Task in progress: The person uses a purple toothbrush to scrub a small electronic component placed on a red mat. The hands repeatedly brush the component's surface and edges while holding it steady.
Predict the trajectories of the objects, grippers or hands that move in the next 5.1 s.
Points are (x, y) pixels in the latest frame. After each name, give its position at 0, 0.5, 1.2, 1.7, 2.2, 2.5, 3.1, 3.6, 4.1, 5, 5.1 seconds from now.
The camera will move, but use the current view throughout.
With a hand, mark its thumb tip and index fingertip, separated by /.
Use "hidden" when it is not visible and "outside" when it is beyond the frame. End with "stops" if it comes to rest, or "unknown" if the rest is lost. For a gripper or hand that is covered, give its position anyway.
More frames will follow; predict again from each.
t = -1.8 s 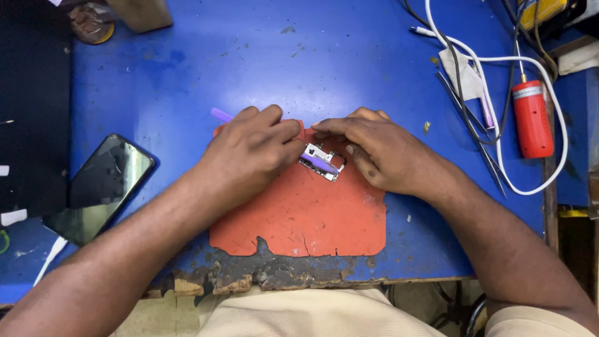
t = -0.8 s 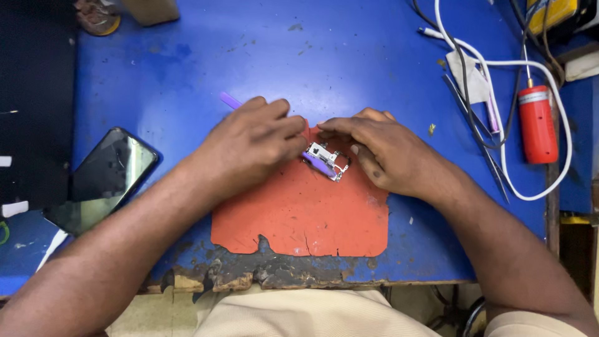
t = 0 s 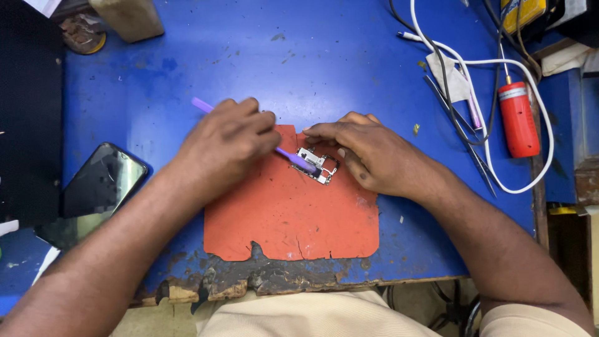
purple toothbrush: (282, 152) (281, 153) (282, 154) (301, 162) (281, 146) (295, 153) (308, 160) (284, 154) (284, 154) (277, 145) (299, 162)
left hand: (265, 145)/(265, 146) (263, 152)/(267, 150) (267, 154)/(266, 153) (276, 158)/(283, 149) (263, 147)/(266, 145) (278, 153)/(288, 146) (284, 160)/(289, 155) (266, 149)/(274, 145) (262, 153)/(262, 150) (265, 146)/(263, 145) (281, 153)/(288, 148)

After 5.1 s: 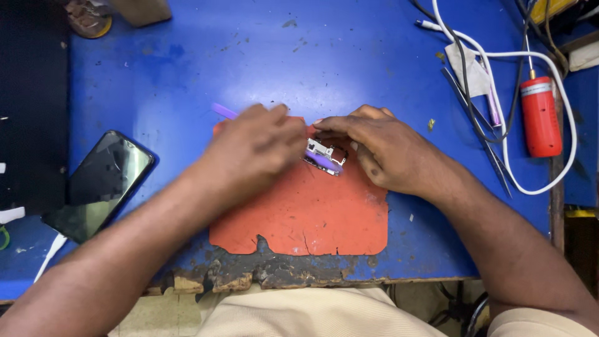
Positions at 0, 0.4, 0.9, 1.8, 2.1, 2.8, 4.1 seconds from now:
purple toothbrush: (309, 154) (318, 151) (298, 141) (285, 137) (298, 143) (306, 145) (258, 110)
left hand: (290, 145)/(298, 140) (295, 149)/(299, 139) (278, 141)/(281, 136) (266, 135)/(266, 133) (275, 141)/(276, 139) (287, 142)/(298, 133) (226, 114)/(238, 109)

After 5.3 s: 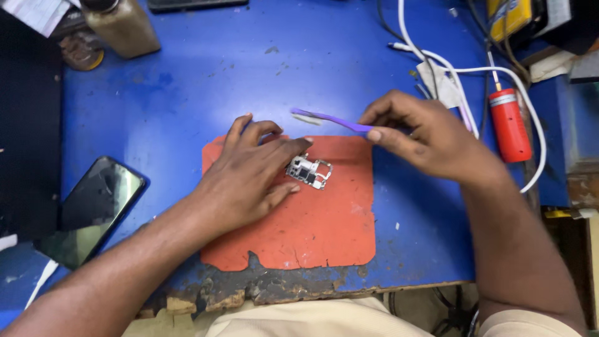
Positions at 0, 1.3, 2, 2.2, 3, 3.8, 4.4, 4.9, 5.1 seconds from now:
purple toothbrush: (354, 126) (347, 168) (337, 172) (341, 174) (319, 177) (328, 171) (321, 175) (335, 171) (337, 173)
left hand: (293, 191)/(305, 144) (267, 156)/(282, 151) stops
right hand: (374, 136)/(369, 123) (372, 177)/(359, 166) (373, 184)/(361, 174) (374, 187)/(356, 175) (362, 186)/(354, 177) (357, 183)/(350, 174) (364, 185)/(358, 177) (369, 183)/(358, 176) (364, 189)/(349, 175)

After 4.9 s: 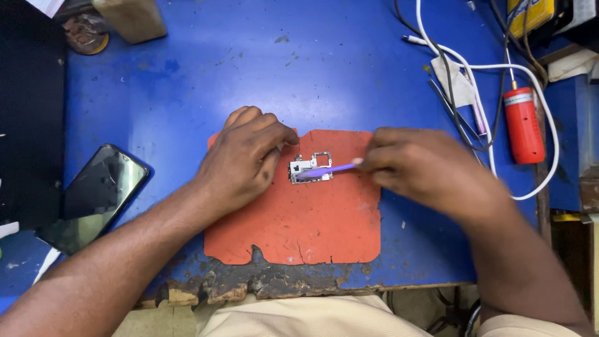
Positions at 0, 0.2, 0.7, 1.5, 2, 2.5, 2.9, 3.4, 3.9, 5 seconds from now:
purple toothbrush: (343, 168) (345, 170) (328, 168) (353, 162) (332, 171) (339, 172) (327, 171) (353, 163) (329, 170) (347, 163)
left hand: (273, 149)/(289, 144) (273, 148)/(289, 143) (272, 149)/(289, 142) (277, 140)/(288, 129) (279, 136)/(289, 133) (278, 141)/(287, 135) stops

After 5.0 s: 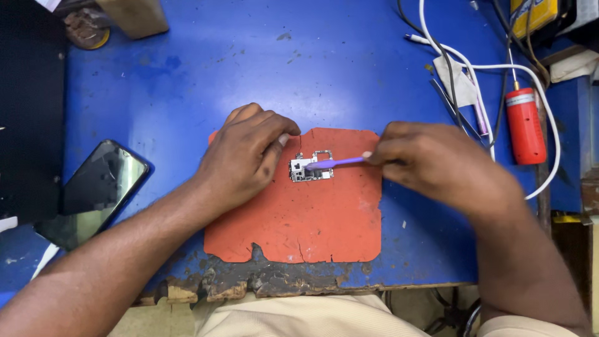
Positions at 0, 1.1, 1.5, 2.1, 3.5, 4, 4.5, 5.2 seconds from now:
purple toothbrush: (350, 161) (347, 171) (350, 168) (352, 162) (335, 166) (353, 162) (335, 166) (334, 167)
right hand: (377, 176)/(365, 165) (384, 186)/(369, 171) (378, 181)/(363, 167) (378, 180)/(365, 163) (375, 178)/(363, 164) (379, 177)/(367, 165) (380, 178)/(370, 166) (372, 179)/(364, 169)

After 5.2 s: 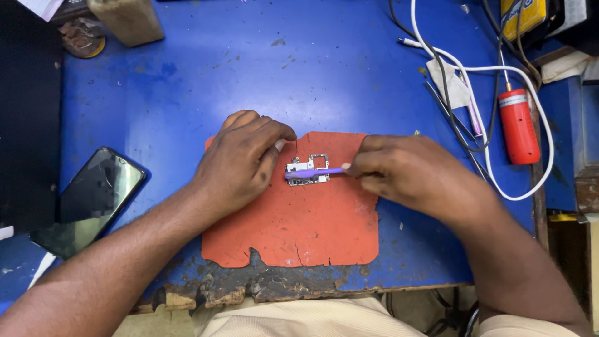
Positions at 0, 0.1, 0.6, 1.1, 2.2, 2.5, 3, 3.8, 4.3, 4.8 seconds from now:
purple toothbrush: (330, 171) (348, 168) (331, 170) (350, 165) (332, 171) (333, 170) (348, 166) (332, 171) (343, 169) (336, 169)

